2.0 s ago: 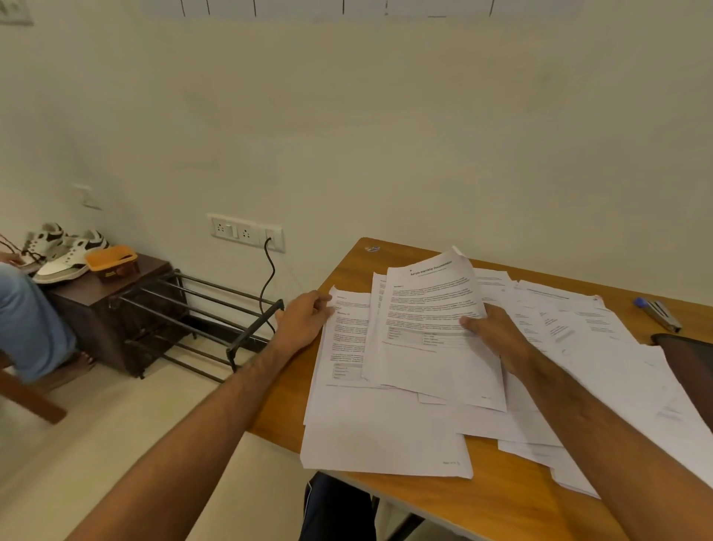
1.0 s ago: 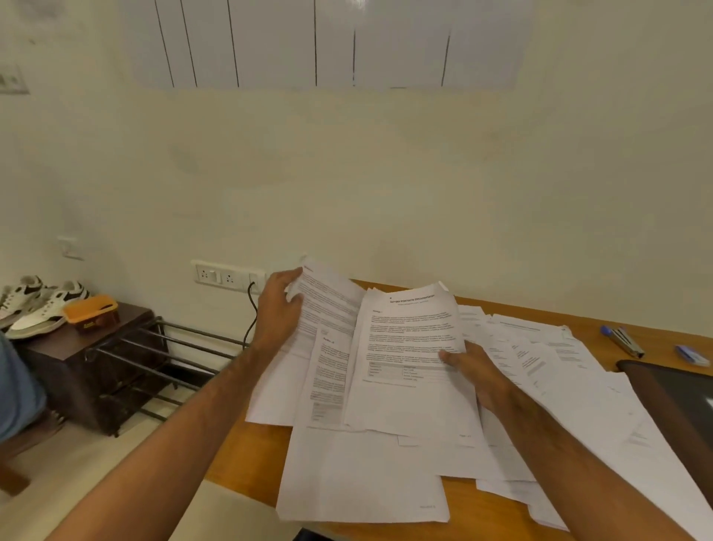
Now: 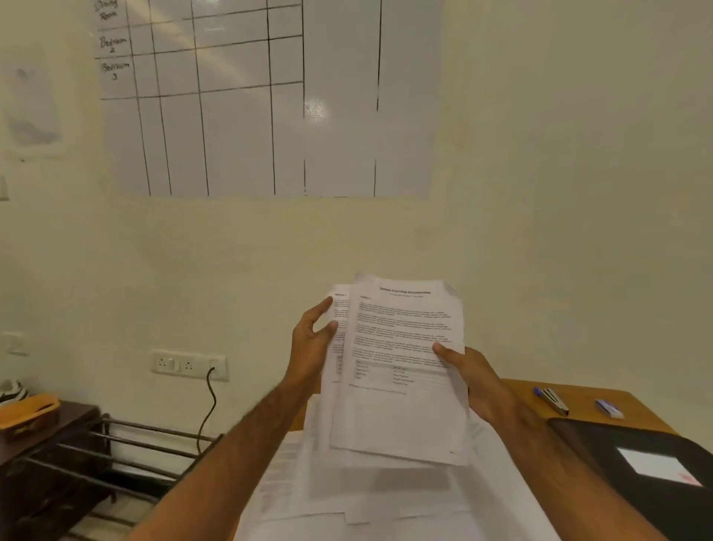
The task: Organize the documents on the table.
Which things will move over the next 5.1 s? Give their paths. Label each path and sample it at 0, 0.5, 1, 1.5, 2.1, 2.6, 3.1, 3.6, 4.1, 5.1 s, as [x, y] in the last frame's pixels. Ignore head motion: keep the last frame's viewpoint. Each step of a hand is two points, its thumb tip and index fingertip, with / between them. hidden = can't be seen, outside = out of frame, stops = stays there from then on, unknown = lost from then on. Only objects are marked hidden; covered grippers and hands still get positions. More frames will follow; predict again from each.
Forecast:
stack of printed documents with title page: [401, 370] [420, 411] [419, 414] [479, 385] [466, 388] [459, 384] [476, 389] [460, 432] [456, 443] [407, 423]
printed white sheet: hidden hidden hidden [400, 457] [391, 453] [314, 492] [320, 496] stops
printed white sheet: hidden hidden hidden [427, 470] [427, 470] [427, 470] [427, 470] [427, 470] [427, 470] [365, 454]
left hand: [336, 322]/[329, 301] [372, 391]/[364, 345] [360, 389]/[351, 356] [354, 422]/[339, 399] [343, 422]/[339, 392] [282, 429]/[296, 426] [306, 422]/[309, 418] [380, 419]/[368, 398] [375, 426]/[374, 406] [335, 383]/[338, 397]
right hand: [431, 346]/[428, 344] [440, 389]/[458, 369] [445, 399]/[443, 383] [478, 409]/[474, 405] [462, 404]/[457, 393] [461, 401]/[456, 388] [481, 406]/[477, 390] [487, 425]/[488, 405] [487, 433]/[486, 413] [429, 405]/[423, 402]

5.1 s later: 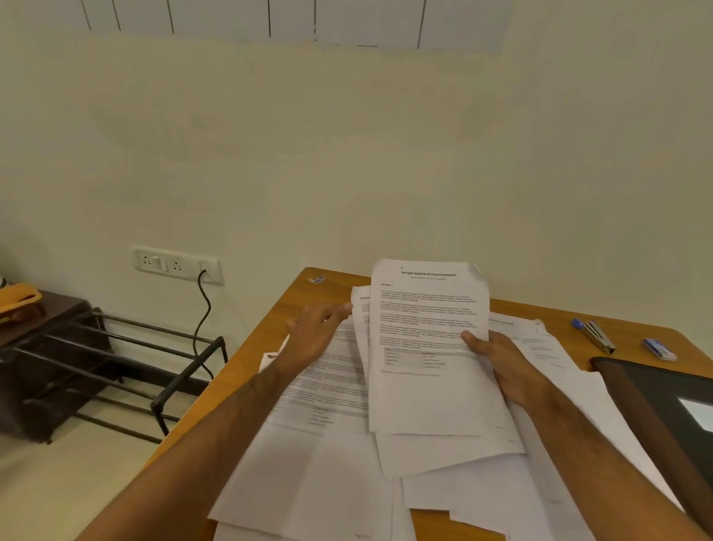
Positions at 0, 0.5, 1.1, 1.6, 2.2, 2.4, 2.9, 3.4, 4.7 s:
stack of printed documents with title page: [431, 351] [419, 353] [623, 325] [565, 341] [576, 320] [542, 322] [523, 351] [531, 382] [567, 331]
printed white sheet: [429, 448] [411, 450] hidden hidden hidden hidden hidden hidden hidden
printed white sheet: hidden hidden [470, 423] [466, 427] [452, 366] [370, 416] [315, 429] [319, 432] hidden
printed white sheet: hidden hidden hidden hidden [540, 404] [540, 404] [540, 404] [468, 358] [358, 421]
left hand: [351, 304]/[352, 318] [357, 310]/[356, 312] [443, 343]/[438, 331] [450, 351]/[440, 332] [392, 277]/[399, 281] [334, 323]/[343, 330] [349, 331]/[353, 323] [446, 342]/[435, 320] [322, 350]/[315, 328]
right hand: [461, 335]/[453, 329] [451, 339]/[443, 325] [617, 352]/[605, 348] [596, 364]/[586, 366] [586, 349]/[578, 343] [562, 338]/[551, 347] [559, 347]/[553, 333] [566, 374]/[558, 367] [571, 363]/[557, 358]

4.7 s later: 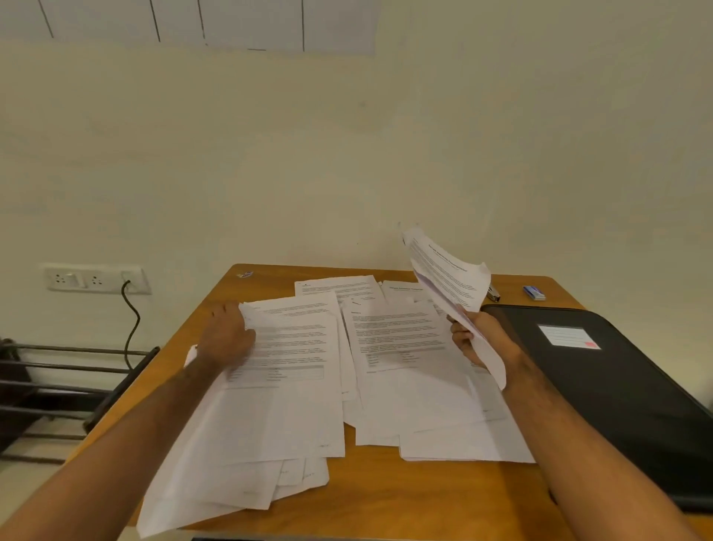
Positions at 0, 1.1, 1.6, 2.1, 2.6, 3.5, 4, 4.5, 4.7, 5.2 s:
stack of printed documents with title page: [451, 284] [438, 297] [455, 275] [473, 299] [495, 338] [438, 292] [443, 281] [474, 286] [457, 310] [450, 323]
printed white sheet: [412, 366] [376, 334] [279, 354] [290, 379] [277, 377] hidden hidden hidden hidden hidden
printed white sheet: hidden hidden [458, 385] [458, 385] [459, 409] [311, 339] [260, 380] [241, 381] stops
printed white sheet: hidden hidden [408, 375] [408, 375] [408, 375] [408, 375] [408, 375] [436, 367] [443, 378] [402, 330]
left hand: [246, 332]/[238, 314] [340, 287]/[340, 282] [238, 328]/[237, 315] [328, 320]/[330, 310] [407, 344]/[384, 314] [286, 284]/[299, 281] [255, 323]/[245, 303] [373, 331]/[353, 307] [381, 338]/[365, 308] [362, 295]/[366, 293]
right hand: [455, 310]/[447, 308] [461, 301]/[454, 293] [458, 303]/[451, 299] [504, 306]/[499, 302] [527, 325]/[519, 313] [463, 302]/[459, 291] [458, 307]/[450, 304] [483, 314]/[476, 309] [484, 310]/[479, 299] [484, 313]/[482, 304]

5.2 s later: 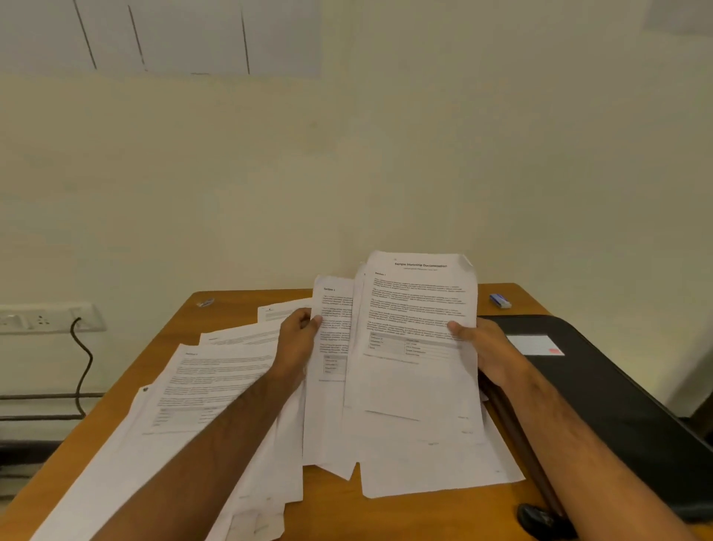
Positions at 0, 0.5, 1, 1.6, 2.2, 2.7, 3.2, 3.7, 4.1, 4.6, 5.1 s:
stack of printed documents with title page: [414, 340] [397, 335] [379, 313] [371, 313] [444, 289] [443, 277] [383, 307] [317, 348] [315, 351] [330, 310] [380, 307]
printed white sheet: [189, 429] [189, 429] [189, 429] [189, 429] [189, 429] [189, 429] [229, 425] [190, 429] [179, 438] [173, 404] [337, 425]
printed white sheet: [334, 368] [297, 374] [270, 292] hidden hidden hidden hidden hidden hidden hidden hidden
left hand: [320, 319]/[325, 316] [310, 302]/[312, 299] [315, 296]/[312, 282] [307, 284]/[313, 267] [309, 311]/[318, 294] [337, 371]/[337, 355] [265, 348]/[268, 335] [179, 374]/[165, 343] [181, 367]/[182, 356] [190, 319]/[190, 321] [303, 345]/[289, 336]
right hand: [446, 328]/[445, 318] [427, 319]/[425, 300] [407, 304]/[416, 286] [396, 297]/[398, 277] [464, 302]/[465, 286] [444, 302]/[443, 297] [396, 311]/[398, 298] [329, 334]/[332, 321] [328, 338]/[330, 325] [340, 308]/[343, 297] [397, 301]/[404, 286]

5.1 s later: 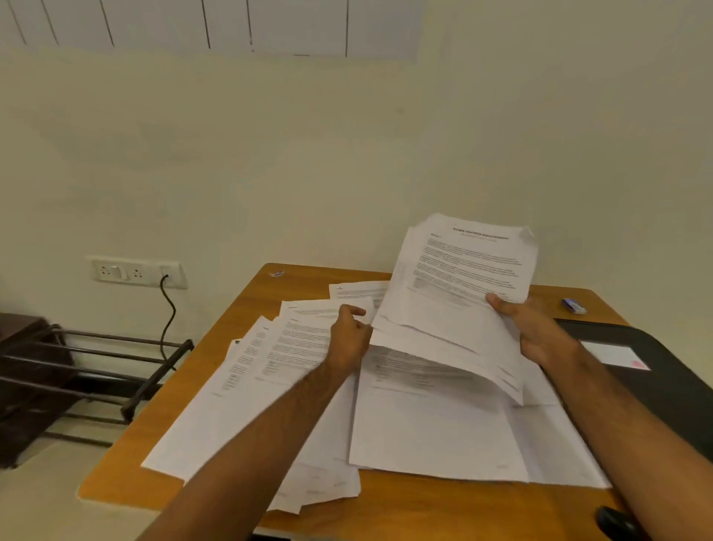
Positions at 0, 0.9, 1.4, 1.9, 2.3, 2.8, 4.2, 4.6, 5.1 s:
stack of printed documents with title page: [459, 296] [391, 334] [394, 330] [414, 259] [433, 184] [439, 179] [424, 283] [498, 262] [474, 297]
printed white sheet: [435, 396] [401, 382] [401, 382] [401, 382] [401, 382] [401, 382] [401, 382] [401, 382] [442, 386]
printed white sheet: [317, 309] [313, 310] [318, 277] [326, 214] [328, 164] [339, 187] hidden hidden hidden
left hand: [377, 323]/[362, 313] [285, 305]/[279, 292] [290, 257]/[288, 258] [302, 147]/[303, 144] [306, 40]/[305, 39] [341, 42]/[335, 50] [379, 278]/[392, 257] [371, 301]/[368, 292] [382, 328]/[381, 320]
right hand: [481, 291]/[483, 278] [413, 325]/[417, 311] [417, 320]/[422, 308] [447, 253]/[452, 240] [474, 179]/[471, 160] [480, 169]/[480, 155] [461, 291]/[458, 274] [529, 275]/[531, 262] [508, 313]/[509, 295]

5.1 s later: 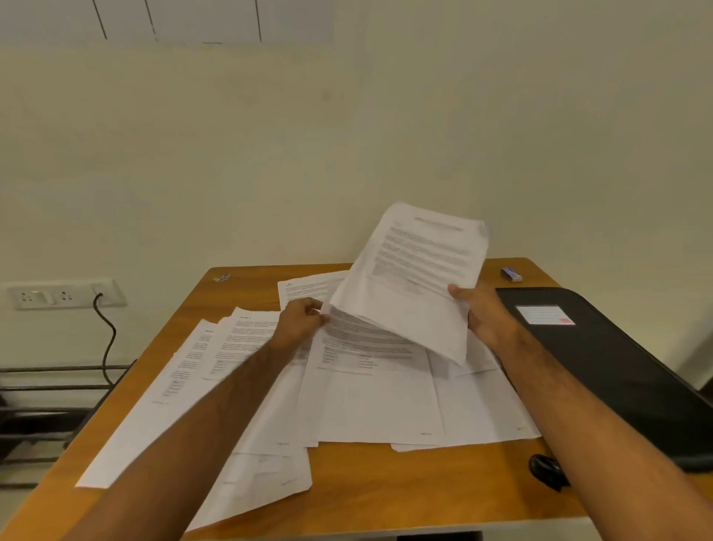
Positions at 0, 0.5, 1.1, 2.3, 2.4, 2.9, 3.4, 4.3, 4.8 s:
stack of printed documents with title page: [414, 277] [398, 308] [377, 223] [435, 255] [436, 253] [367, 259] [351, 279] [320, 289] [309, 293]
printed white sheet: [262, 379] [262, 379] [262, 379] [262, 379] [262, 379] [253, 379] [243, 379] [226, 372] [209, 376]
printed white sheet: [370, 368] [321, 327] [278, 188] hidden hidden hidden hidden hidden hidden
left hand: [328, 318]/[327, 311] [310, 280]/[313, 281] [321, 219]/[314, 205] [333, 319]/[326, 296] [329, 314]/[326, 294] [241, 328]/[217, 301] [242, 341]/[213, 306] [209, 318]/[215, 324] [220, 256]/[236, 269]
right hand: [445, 289]/[446, 271] [429, 304]/[425, 288] [418, 223]/[421, 203] [457, 272]/[464, 267] [456, 271]/[463, 265] [375, 284]/[376, 271] [361, 301]/[363, 286] [345, 293]/[342, 282] [335, 282]/[334, 271]

